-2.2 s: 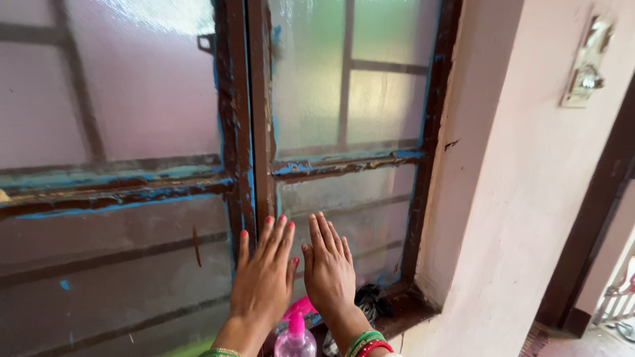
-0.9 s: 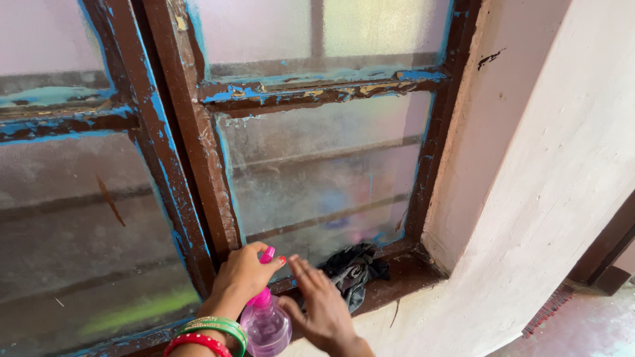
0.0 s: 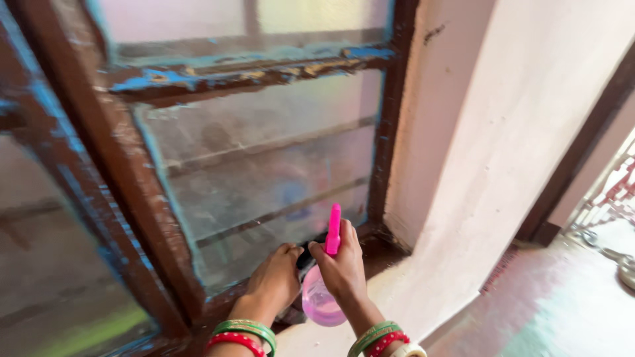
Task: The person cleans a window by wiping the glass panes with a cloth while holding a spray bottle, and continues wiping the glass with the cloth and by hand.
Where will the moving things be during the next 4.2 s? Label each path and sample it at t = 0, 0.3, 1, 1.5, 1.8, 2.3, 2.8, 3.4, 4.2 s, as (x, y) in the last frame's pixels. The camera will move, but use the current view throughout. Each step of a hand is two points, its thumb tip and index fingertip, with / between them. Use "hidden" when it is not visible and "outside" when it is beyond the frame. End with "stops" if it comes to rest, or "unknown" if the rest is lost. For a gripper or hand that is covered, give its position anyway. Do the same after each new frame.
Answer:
pink spray bottle: (326, 283) (354, 287) (328, 217) (202, 47) hidden hidden hidden hidden hidden
black cloth: (302, 268) (314, 262) (296, 206) outside hidden hidden hidden hidden hidden
left hand: (293, 263)/(302, 243) (329, 296)/(326, 252) (286, 229)/(296, 206) (5, 22)/outside unknown
right hand: (313, 244)/(331, 226) (339, 254)/(351, 231) (310, 178)/(331, 161) outside outside unknown

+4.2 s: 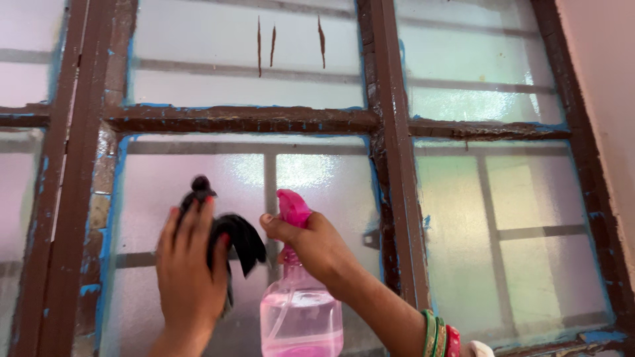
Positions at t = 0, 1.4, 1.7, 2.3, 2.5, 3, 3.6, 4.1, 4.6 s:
pink spray bottle: (299, 296) (343, 289) (349, 278) (363, 294) (371, 291) (358, 282) (359, 293) (364, 291) (359, 294)
black cloth: (218, 241) (241, 203) (287, 243) (306, 240) (285, 202) (282, 203) (275, 213) (271, 208) (276, 211)
left hand: (223, 237)/(208, 200) (254, 203)/(234, 159) (303, 253)/(296, 206) (317, 244)/(311, 199) (296, 203)/(279, 162) (296, 202)/(280, 162) (284, 210)/(268, 174) (279, 209)/(250, 157) (285, 214)/(268, 170)
right hand: (266, 217)/(271, 236) (314, 203)/(315, 225) (324, 195)/(325, 221) (340, 207)/(340, 238) (351, 202)/(347, 227) (337, 195)/(333, 220) (341, 206)/(337, 234) (348, 203)/(341, 229) (335, 208)/(333, 235)

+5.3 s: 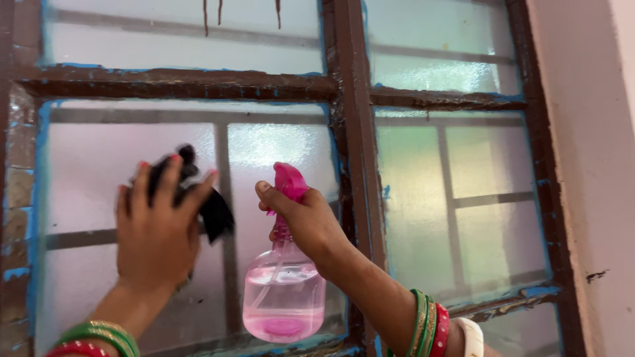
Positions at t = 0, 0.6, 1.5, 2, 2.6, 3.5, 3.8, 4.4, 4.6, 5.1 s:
pink spray bottle: (285, 271) (253, 273) (226, 265) (198, 250) (220, 247) (232, 254) (230, 252) (248, 252) (245, 249) (274, 246)
black cloth: (190, 200) (180, 225) (95, 191) (86, 193) (101, 172) (152, 200) (144, 183) (154, 189) (166, 195) (202, 218)
left hand: (188, 211)/(205, 169) (198, 235)/(190, 197) (110, 181)/(80, 142) (110, 188)/(75, 139) (115, 159)/(83, 124) (159, 203)/(157, 161) (144, 184)/(152, 144) (173, 182)/(170, 156) (182, 191)/(180, 165) (223, 222)/(220, 192)
right hand: (263, 184)/(264, 204) (230, 184)/(231, 211) (193, 182)/(201, 195) (153, 163)/(166, 184) (188, 162)/(194, 179) (195, 164)/(201, 183) (197, 161)/(202, 178) (215, 164)/(216, 180) (210, 161)/(212, 181) (252, 165)/(252, 182)

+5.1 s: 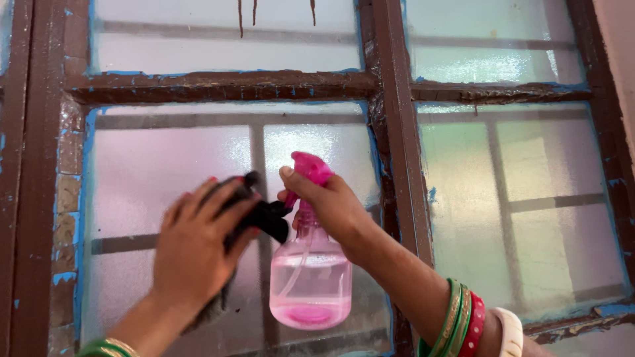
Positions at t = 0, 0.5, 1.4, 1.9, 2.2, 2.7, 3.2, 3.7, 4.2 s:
pink spray bottle: (311, 258) (330, 255) (364, 261) (348, 274) (350, 284) (351, 294) (375, 296) (387, 290) (404, 293)
black cloth: (236, 228) (251, 222) (215, 189) (252, 222) (256, 217) (240, 208) (251, 200) (261, 178) (303, 195)
left hand: (258, 232)/(254, 201) (281, 226)/(270, 194) (226, 172)/(203, 116) (253, 220)/(261, 181) (252, 205)/(245, 167) (232, 187)/(214, 150) (250, 181)/(233, 146) (271, 159)/(258, 119) (309, 184)/(307, 149)
right hand: (287, 171)/(286, 189) (316, 166)/(309, 182) (344, 170)/(336, 186) (325, 182)/(320, 203) (324, 192)/(319, 212) (320, 200)/(319, 217) (350, 200)/(348, 223) (368, 191)/(358, 209) (385, 195)/(379, 191)

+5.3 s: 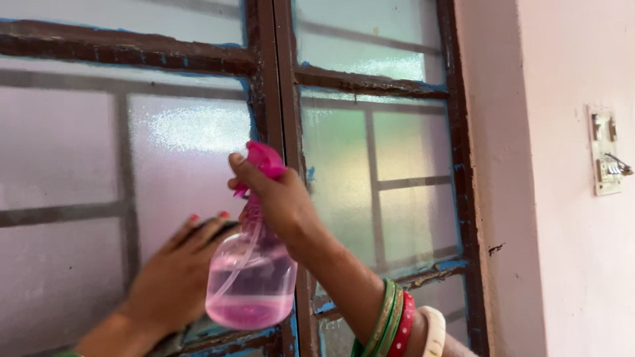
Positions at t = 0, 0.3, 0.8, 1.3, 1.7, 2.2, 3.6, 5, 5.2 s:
pink spray bottle: (253, 255) (232, 294) (192, 295) (201, 304) (218, 319) (221, 345) (129, 353) outside (114, 349)
black cloth: (203, 253) (155, 199) (91, 210) (96, 217) (115, 244) (140, 269) (1, 301) outside (19, 277)
left hand: (245, 281)/(253, 238) (168, 189)/(163, 147) (105, 199)/(85, 154) (105, 200)/(92, 154) (122, 238)/(118, 192) (153, 269)/(151, 224) outside outside outside
right hand: (236, 157)/(236, 181) (215, 195)/(213, 213) (173, 195)/(179, 220) (181, 203)/(188, 206) (200, 221)/(202, 233) (204, 249)/(200, 273) (90, 256)/(99, 277) (54, 257)/(75, 281) (88, 239)/(96, 262)

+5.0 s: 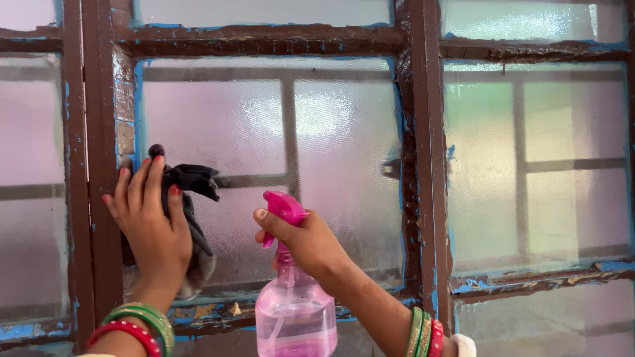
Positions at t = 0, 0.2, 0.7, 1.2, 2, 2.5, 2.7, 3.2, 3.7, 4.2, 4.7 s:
pink spray bottle: (294, 297) (297, 288) (341, 273) (371, 264) (394, 259) (432, 252) (455, 255) (483, 242) (496, 239) (487, 230) (505, 206)
black cloth: (185, 210) (229, 225) (284, 192) (297, 183) (348, 227) (379, 207) (389, 222) (429, 196) (438, 189) (435, 164) (439, 142)
left hand: (180, 188)/(170, 159) (216, 207)/(209, 176) (280, 174)/(266, 143) (294, 167)/(283, 134) (359, 221)/(356, 185) (379, 207)/(377, 172) (386, 211)/(391, 178) (427, 182)/(425, 147) (444, 184)/(450, 149) (442, 164)/(442, 130) (442, 142)/(443, 104)
right hand: (258, 211)/(263, 232) (278, 199)/(276, 219) (341, 189)/(332, 202) (375, 182)/(365, 200) (394, 178)/(387, 196) (437, 164)/(417, 185) (450, 171)/(433, 193) (492, 162)/(465, 178) (508, 157)/(502, 149) (493, 149)/(468, 153) (502, 126)/(478, 154)

